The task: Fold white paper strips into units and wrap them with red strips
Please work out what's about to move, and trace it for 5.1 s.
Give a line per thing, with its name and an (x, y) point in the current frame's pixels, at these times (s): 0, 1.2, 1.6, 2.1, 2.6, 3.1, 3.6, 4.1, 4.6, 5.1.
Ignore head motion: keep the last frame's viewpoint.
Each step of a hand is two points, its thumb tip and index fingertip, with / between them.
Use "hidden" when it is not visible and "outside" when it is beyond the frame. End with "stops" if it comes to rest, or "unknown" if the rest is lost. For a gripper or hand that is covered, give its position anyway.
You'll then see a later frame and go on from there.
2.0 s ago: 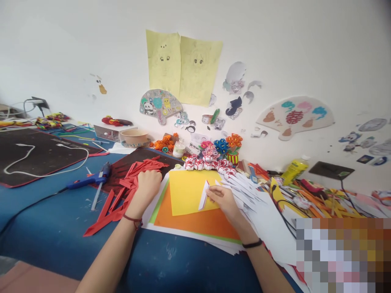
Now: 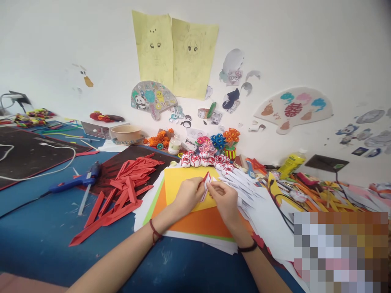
red and white folded paper strip unit: (206, 186) (210, 184) (208, 186) (205, 188) (210, 185) (211, 186) (215, 183) (209, 188) stops
folded red paper strip: (204, 181) (209, 181) (206, 186) (204, 183) (208, 184) (210, 186) (215, 178) (208, 187) stops
left hand: (204, 184)/(203, 192) (209, 182)/(206, 196) (209, 184)/(211, 184) (205, 183)/(201, 192) (212, 185)/(212, 193) (209, 193)/(214, 196) (211, 194)/(216, 178) (213, 189)/(211, 187) (213, 192)/(212, 192) (209, 194)/(209, 196)
right hand: (208, 184)/(208, 186) (211, 183)/(213, 188) (210, 184)/(212, 188) (207, 185)/(209, 192) (213, 184)/(213, 187) (213, 184)/(214, 188) (216, 182)/(216, 187) (212, 184)/(213, 187) (210, 185)/(212, 190) (208, 187)/(212, 191)

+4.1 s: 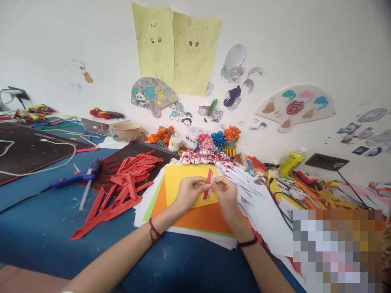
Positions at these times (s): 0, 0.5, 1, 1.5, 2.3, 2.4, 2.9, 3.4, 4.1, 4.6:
left hand: (213, 186)/(211, 184) (213, 188)/(212, 188) (208, 191)/(209, 193) (213, 192)/(212, 195) (213, 191)/(211, 196) (215, 191)/(211, 196) (214, 198)/(212, 173) (209, 199)/(216, 176) (214, 194)/(212, 174) (211, 191)/(209, 194)

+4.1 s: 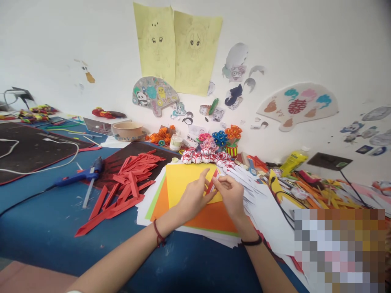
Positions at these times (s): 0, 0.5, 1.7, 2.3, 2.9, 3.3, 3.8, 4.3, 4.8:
red and white folded paper strip unit: (213, 182) (213, 181) (259, 172) (232, 177) (224, 175) (219, 181) (216, 181) (216, 182) (213, 183)
folded red paper strip: (212, 181) (212, 181) (256, 174) (230, 178) hidden hidden hidden hidden hidden
folded white paper strip: hidden hidden hidden (218, 170) (219, 176) (217, 176) (214, 176) (213, 181) (210, 182)
left hand: (216, 192)/(213, 173) (212, 189)/(210, 193) (235, 187)/(235, 188) (218, 177)/(218, 172) (218, 188)/(219, 185) (220, 180)/(216, 182) (214, 175)/(212, 178) (214, 176)/(212, 179) (142, 165)/(146, 166)
right hand: (214, 179)/(218, 183) (213, 180)/(215, 184) (262, 170)/(255, 173) (236, 171)/(232, 174) (223, 176)/(223, 185) (220, 177)/(222, 188) (218, 178)/(217, 184) (217, 179)/(221, 189) (214, 180)/(217, 190)

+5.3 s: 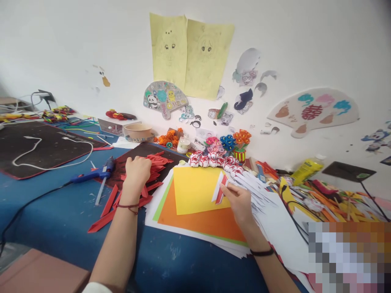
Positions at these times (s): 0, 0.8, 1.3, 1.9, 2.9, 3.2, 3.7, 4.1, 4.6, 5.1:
folded red paper strip: hidden hidden hidden hidden hidden hidden (198, 174) (209, 178) (205, 183) (209, 181)
left hand: (144, 169)/(148, 170) (149, 164)/(152, 168) (150, 166)/(151, 168) (163, 176)/(162, 178) unknown

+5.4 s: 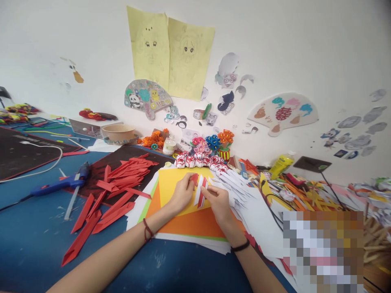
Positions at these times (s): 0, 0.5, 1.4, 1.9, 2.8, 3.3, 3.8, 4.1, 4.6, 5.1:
folded red paper strip: (194, 180) (196, 187) (202, 188) (202, 183) (198, 191) stops
left hand: (194, 180)/(198, 179) (195, 188)/(197, 178) (204, 183)/(206, 181) (203, 187)/(206, 184) (204, 184)/(203, 184) (202, 183)/(201, 183) (203, 186)/(202, 185) (201, 186)/(202, 185) (201, 186)/(200, 186) (200, 183)/(198, 183)

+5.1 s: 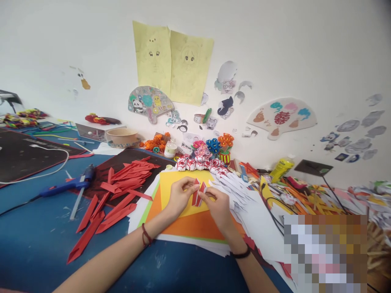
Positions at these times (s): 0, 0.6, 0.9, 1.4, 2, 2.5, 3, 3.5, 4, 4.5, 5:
red and white folded paper strip unit: (199, 194) (200, 196) (197, 198) (196, 197) (207, 187) (244, 179) (233, 180) (215, 185) (217, 187) (214, 188) (214, 188)
pile of red paper strips: (115, 194) (115, 194) (116, 192) (125, 184) stops
left hand: (200, 185)/(198, 185) (144, 203)/(146, 192) (97, 231)/(89, 213) (121, 205)/(123, 193) (139, 204)/(142, 198) (221, 197)/(220, 200) (216, 184)/(214, 188) (214, 176)/(216, 178) (215, 180)/(218, 182) stops
right hand: (199, 192)/(204, 201) (200, 194)/(207, 203) (197, 196)/(206, 205) (197, 195)/(205, 204) (210, 187)/(215, 196) (246, 178)/(248, 191) (234, 179)/(233, 186) (214, 185)/(213, 186) (216, 185)/(217, 191) (214, 186)/(217, 194) (213, 187)/(214, 192)

